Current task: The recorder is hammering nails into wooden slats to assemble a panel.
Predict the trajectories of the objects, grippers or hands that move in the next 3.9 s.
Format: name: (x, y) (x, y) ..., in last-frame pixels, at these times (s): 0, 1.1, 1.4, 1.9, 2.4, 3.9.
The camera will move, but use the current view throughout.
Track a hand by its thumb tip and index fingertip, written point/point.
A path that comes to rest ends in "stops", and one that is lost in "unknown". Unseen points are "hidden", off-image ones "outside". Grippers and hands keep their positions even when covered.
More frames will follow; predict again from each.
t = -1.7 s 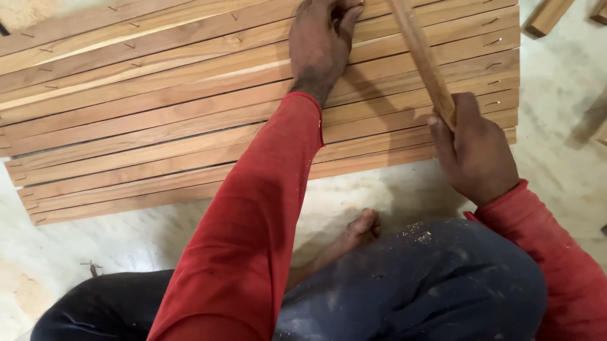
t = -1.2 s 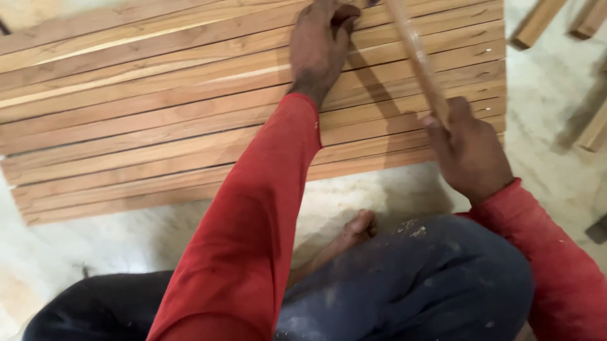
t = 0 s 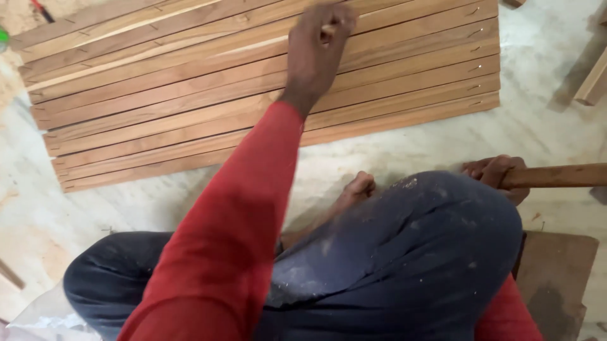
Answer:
wooden-handled hammer: (564, 176) (411, 65) (433, 58) (484, 108) (481, 98) (498, 78)
left hand: (349, 25)/(345, 24) (349, 12)/(336, 8) (351, 11)/(337, 9) (309, 113)/(303, 112) (252, 218)/(248, 215) (247, 49)/(241, 41)
right hand: (505, 152)/(487, 170) (447, 137)/(465, 130) (448, 133)/(468, 128) (445, 151)/(453, 161) (441, 157)/(445, 164) (462, 137)/(457, 149)

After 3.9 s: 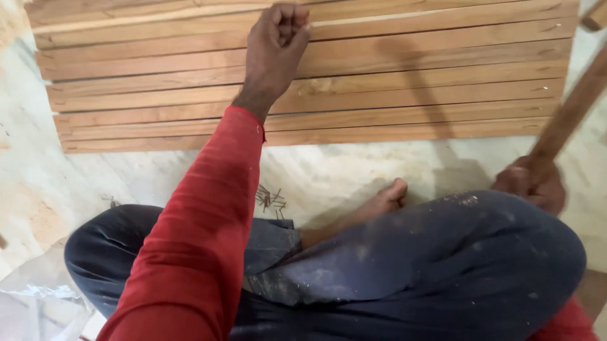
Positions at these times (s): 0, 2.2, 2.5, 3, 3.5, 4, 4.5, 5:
wooden-handled hammer: (579, 99) hidden outside outside (241, 36) (246, 17) (226, 41) (204, 29)
left hand: (306, 27)/(302, 16) (278, 190)/(274, 186) (260, 133)/(256, 129) (208, 18)/(203, 14) (218, 22)/(198, 4) (223, 25)/(205, 7) (255, 150)/(258, 141) (256, 214)/(256, 204)

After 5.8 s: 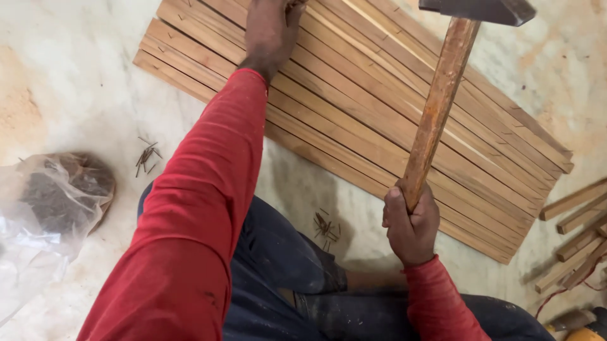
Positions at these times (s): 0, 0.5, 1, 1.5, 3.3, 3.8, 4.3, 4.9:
wooden-handled hammer: (444, 90) (346, 67) (359, 58) (448, 97) (346, 95) (310, 83) (347, 96) (480, 173)
left hand: (302, 4)/(297, 1) (299, 6)/(294, 3) (293, 12)/(291, 7) (289, 32)/(290, 28) (278, 33)/(274, 37) (278, 27)/(274, 32) (262, 31)/(262, 32) (306, 224)/(308, 217)
right hand: (395, 189)/(394, 192) (340, 144)/(346, 153) (342, 132)/(353, 141) (408, 187)/(408, 193) (333, 170)/(338, 172) (312, 145)/(327, 153) (339, 166)/(352, 169) (425, 249)/(424, 253)

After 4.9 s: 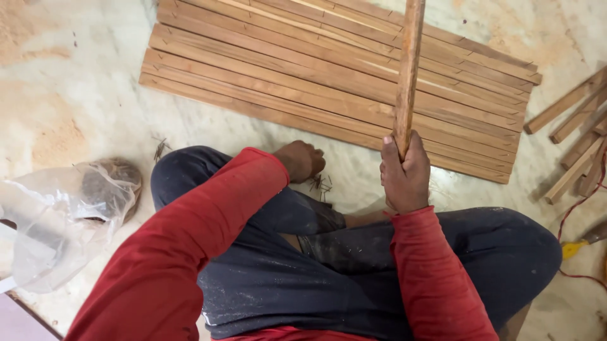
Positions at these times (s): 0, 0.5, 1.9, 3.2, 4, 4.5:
wooden-handled hammer: (409, 62) (398, 62) (377, 73) (369, 58) (513, 39) (524, 36)
left hand: (308, 172)/(309, 167) (316, 88)/(321, 83) (321, 39)/(310, 44) (314, 44)/(320, 30) (326, 168)/(321, 158) (319, 161)/(321, 155)
right hand: (387, 137)/(390, 145) (379, 129)/(381, 134) (361, 121)/(364, 123) (360, 121)/(368, 127) (499, 103)/(506, 107) (504, 103)/(506, 109)

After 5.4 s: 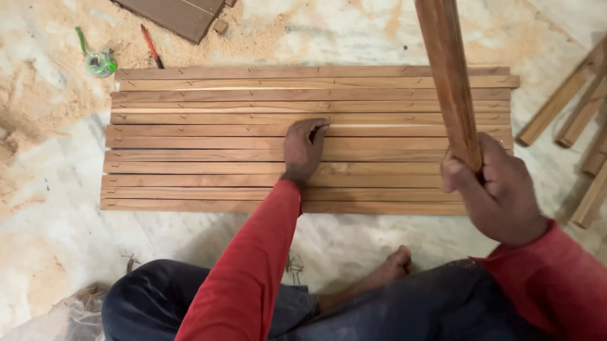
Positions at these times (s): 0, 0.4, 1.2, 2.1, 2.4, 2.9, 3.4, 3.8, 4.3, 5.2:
wooden-handled hammer: (450, 76) (362, 141) (361, 156) (457, 141) (483, 143) (460, 155) (441, 162) (459, 171) (489, 184) (547, 208)
small metal nail: (328, 121) (318, 125) (316, 133) hidden hidden (336, 125) stops
left hand: (324, 126)/(325, 121) (319, 132)/(316, 124) (314, 135)/(308, 119) (309, 251)/(313, 244) (408, 140)/(410, 136) (409, 132)/(411, 126) (407, 135)/(405, 113) (404, 141)/(405, 115) (301, 279)/(294, 275) (420, 146)/(421, 142)
right hand: (448, 160)/(452, 162) (391, 178)/(406, 176) (394, 187)/(408, 183) (465, 199)/(470, 206) (481, 201)/(480, 206) (465, 204)/(470, 212) (457, 209)/(471, 212) (467, 225)/(473, 227) (506, 243)/(511, 247) (510, 253)/(519, 251)

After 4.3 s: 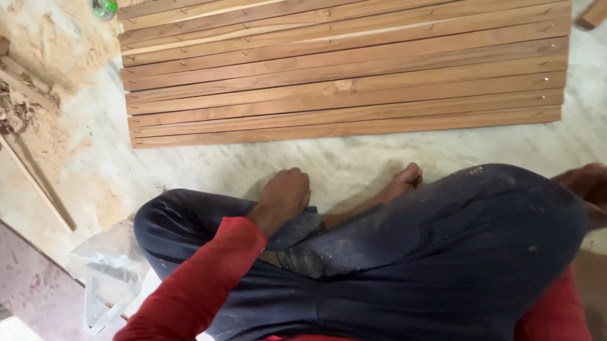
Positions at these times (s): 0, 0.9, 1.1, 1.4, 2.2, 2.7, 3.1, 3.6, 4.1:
wooden-handled hammer: (540, 76) outside outside (542, 83) (497, 90) (534, 78) (541, 78) (550, 89) (498, 78)
small metal nail: hidden (453, 28) (451, 33) (453, 34) (441, 40) (436, 33) stops
left hand: (311, 196)/(304, 193) (448, 34)/(450, 30) (442, 38)/(447, 33) (442, 41)/(448, 34) (437, 45)/(438, 22) (381, 72)/(379, 60) (303, 193)/(297, 185) (339, 141)/(339, 133) (342, 49)/(343, 44)
right hand: (557, 154)/(562, 158) (555, 162)/(570, 159) (542, 158)/(556, 152) (531, 158)/(540, 149) (504, 162)/(520, 164) (508, 163)/(516, 169) (465, 168)/(474, 173) (489, 168)/(499, 174) (491, 141)/(504, 147)

